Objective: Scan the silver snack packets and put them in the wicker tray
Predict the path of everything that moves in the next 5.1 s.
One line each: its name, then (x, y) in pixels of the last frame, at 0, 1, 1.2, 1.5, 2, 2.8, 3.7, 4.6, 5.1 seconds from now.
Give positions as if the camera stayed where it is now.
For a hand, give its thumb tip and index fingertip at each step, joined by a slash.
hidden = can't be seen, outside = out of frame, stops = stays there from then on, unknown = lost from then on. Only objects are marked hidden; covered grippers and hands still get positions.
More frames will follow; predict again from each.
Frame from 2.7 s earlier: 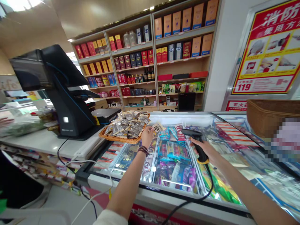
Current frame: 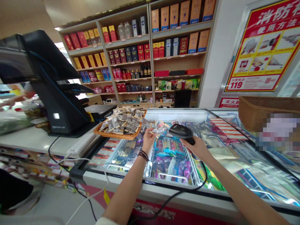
black handheld barcode scanner: (183, 134) (181, 134) (198, 131) (263, 134) (297, 151) (196, 125) (178, 133) (178, 136) (245, 124)
silver snack packet: (160, 129) (157, 127) (163, 127) (196, 129) hidden hidden hidden hidden hidden
silver snack packet: hidden hidden hidden hidden hidden hidden (161, 132) (158, 129) (183, 122)
left hand: (158, 133)/(153, 131) (160, 132)/(153, 133) (165, 132)/(159, 131) (195, 131)/(189, 128) unknown
right hand: (179, 139)/(185, 145) (176, 138)/(182, 145) (191, 132)/(195, 140) (250, 133)/(254, 143) (283, 150)/(293, 162) (191, 127)/(195, 133) (176, 139)/(180, 143) (175, 142)/(181, 147) (235, 127)/(239, 136)

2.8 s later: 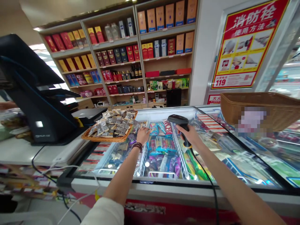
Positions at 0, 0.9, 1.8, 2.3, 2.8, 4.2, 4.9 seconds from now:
black handheld barcode scanner: (180, 123) (166, 132) (165, 134) (220, 119) (278, 144) (165, 124) (159, 127)
silver snack packet: hidden (152, 132) (148, 129) (171, 121) hidden hidden hidden
left hand: (150, 130)/(150, 130) (157, 134)/(153, 131) (153, 134)/(150, 131) (176, 125)/(171, 124) unknown
right hand: (176, 125)/(180, 131) (163, 138)/(168, 141) (162, 140)/(169, 145) (211, 122)/(216, 130) (263, 142)/(268, 151) (160, 126)/(164, 130) (154, 131)/(160, 136)

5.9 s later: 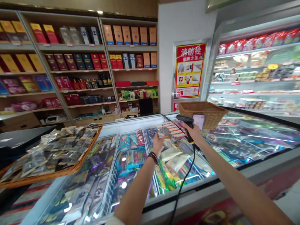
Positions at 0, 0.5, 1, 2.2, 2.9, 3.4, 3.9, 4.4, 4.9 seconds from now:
black handheld barcode scanner: (187, 124) (176, 127) (139, 128) (129, 137) (121, 144) (122, 144) (120, 146) (121, 145) (126, 142)
silver snack packet: hidden hidden hidden hidden hidden hidden hidden (97, 146) (106, 135)
left hand: (165, 136)/(162, 132) (147, 141)/(144, 134) (96, 147)/(95, 141) (75, 156)/(75, 152) (76, 157)/(71, 148) (72, 161)/(67, 149) unknown
right hand: (181, 123)/(186, 128) (170, 127)/(175, 133) (134, 131)/(139, 136) (125, 142)/(131, 146) (119, 152)/(123, 150) (119, 151)/(123, 150) (118, 152)/(122, 151) (119, 152)/(123, 150) (123, 147)/(130, 150)

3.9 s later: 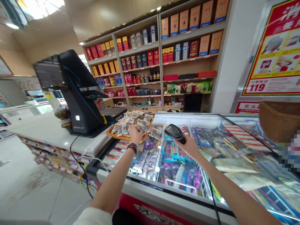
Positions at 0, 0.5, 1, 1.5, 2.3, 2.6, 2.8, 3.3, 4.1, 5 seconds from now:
black handheld barcode scanner: (175, 134) (176, 133) (182, 132) (179, 134) (271, 136) (280, 142) (250, 137) (185, 124) (174, 135) (173, 137)
silver snack packet: hidden (153, 128) (161, 122) (160, 126) (219, 129) (231, 137) hidden hidden hidden hidden
right hand: (174, 139)/(175, 139) (175, 139)/(176, 139) (180, 136)/(184, 141) (178, 138)/(183, 143) (259, 138)/(267, 146) (266, 142)/(278, 154) (240, 137)/(250, 145) (180, 126)/(184, 131) (171, 138)/(175, 141) (172, 141)/(176, 145)

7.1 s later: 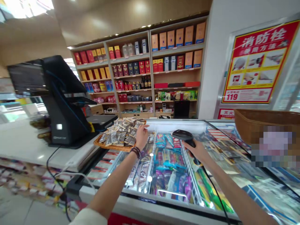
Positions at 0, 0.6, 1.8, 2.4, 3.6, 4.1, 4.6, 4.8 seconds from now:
black handheld barcode scanner: (185, 138) (158, 139) (172, 140) (169, 144) (254, 150) (195, 146) (156, 136) (153, 138)
left hand: (146, 130)/(150, 127) (136, 136)/(133, 133) (153, 136)/(150, 139) (151, 139)/(148, 142) unknown
right hand: (182, 141)/(187, 147) (154, 143)/(159, 147) (169, 145)/(173, 151) (166, 149)/(171, 154) (245, 152)/(256, 162) (192, 150)/(198, 155) (151, 140)/(156, 143) (149, 140)/(154, 145)

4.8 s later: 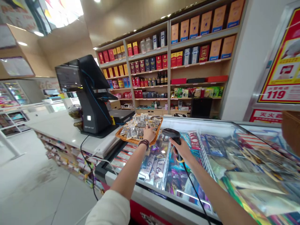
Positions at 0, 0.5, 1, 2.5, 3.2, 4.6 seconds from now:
black handheld barcode scanner: (173, 136) (175, 137) (181, 137) (184, 146) (237, 144) (189, 140)
silver snack packet: hidden (156, 122) (157, 123) (167, 135) (203, 140) hidden
left hand: (154, 132)/(155, 128) (159, 128)/(160, 127) (164, 133)/(163, 130) (167, 137)/(166, 137) (202, 139)/(199, 140) (112, 140)/(111, 135)
right hand: (168, 138)/(173, 144) (171, 139)/(175, 144) (177, 137)/(180, 142) (183, 152)/(186, 156) (232, 149)/(242, 156) (185, 144)/(191, 152)

